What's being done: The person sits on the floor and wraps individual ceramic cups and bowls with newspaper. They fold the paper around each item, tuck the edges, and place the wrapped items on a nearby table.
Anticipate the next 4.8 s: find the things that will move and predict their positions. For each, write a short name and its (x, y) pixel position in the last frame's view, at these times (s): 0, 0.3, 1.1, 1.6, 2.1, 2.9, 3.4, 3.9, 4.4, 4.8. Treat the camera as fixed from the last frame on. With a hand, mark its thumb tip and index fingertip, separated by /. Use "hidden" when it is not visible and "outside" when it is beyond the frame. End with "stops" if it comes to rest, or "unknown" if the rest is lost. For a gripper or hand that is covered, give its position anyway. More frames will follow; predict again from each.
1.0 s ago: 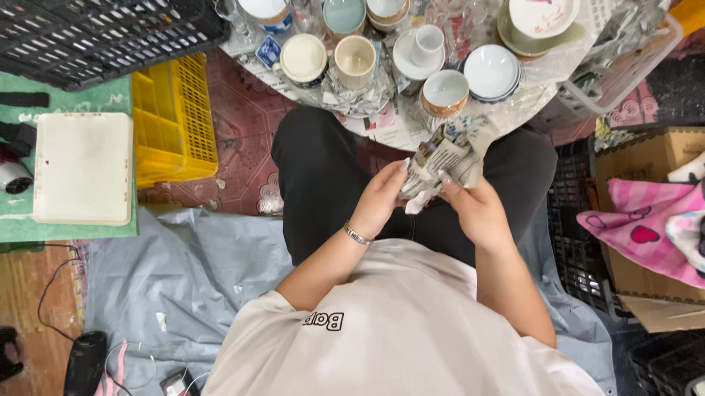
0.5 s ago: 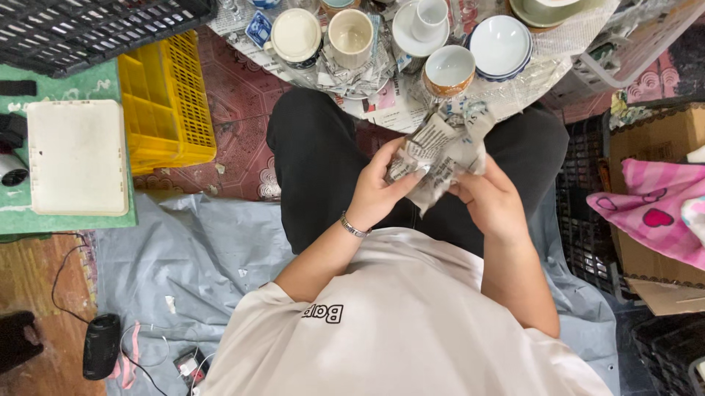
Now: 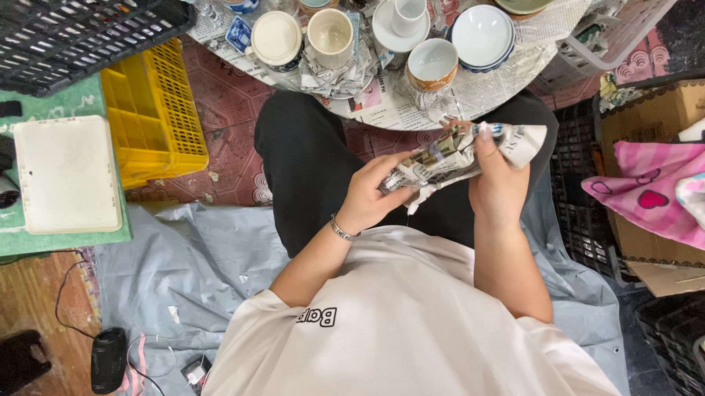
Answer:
crumpled newspaper sheet: (457, 161) (465, 156) (425, 152) (421, 171) (393, 163) (409, 121) (404, 121) (361, 114) (363, 121) (361, 113)
small clear stemmed glass: hidden hidden hidden hidden hidden (391, 119) (392, 28) outside outside outside
left hand: (412, 190)/(408, 153) (409, 192)/(415, 159) (402, 171)/(397, 148) (382, 160)/(393, 145) (399, 170)/(394, 145) (377, 122)/(392, 121) (370, 117)/(387, 121) (380, 126)/(401, 123) (379, 121)/(399, 125) (372, 113)/(400, 113)
right hand: (484, 134)/(474, 125) (518, 118)/(488, 113) (440, 172)/(432, 168) (470, 160)/(480, 128) (367, 235)/(353, 211) (388, 117)/(392, 103) (427, 33)/(426, 21) outside outside outside

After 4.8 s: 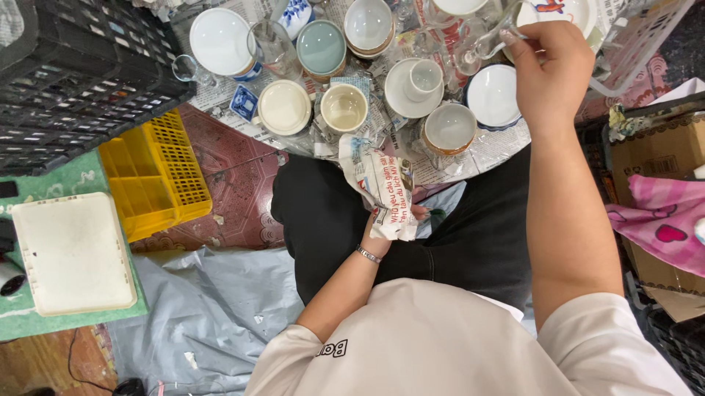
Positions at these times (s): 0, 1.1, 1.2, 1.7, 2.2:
crumpled newspaper sheet: (380, 187) (382, 179) (381, 178) (391, 256) (336, 304)
small clear stemmed glass: (488, 46) (466, 61) (466, 61) hidden hidden
left hand: (392, 188)/(419, 184) (398, 187)/(415, 182) (398, 191)/(411, 183) (390, 245)/(393, 218) (306, 266)/(294, 254)
right hand: (512, 45)/(520, 40) (465, 81)/(469, 63) (471, 83)/(473, 59) (424, 269)/(397, 218) (388, 293)/(373, 294)

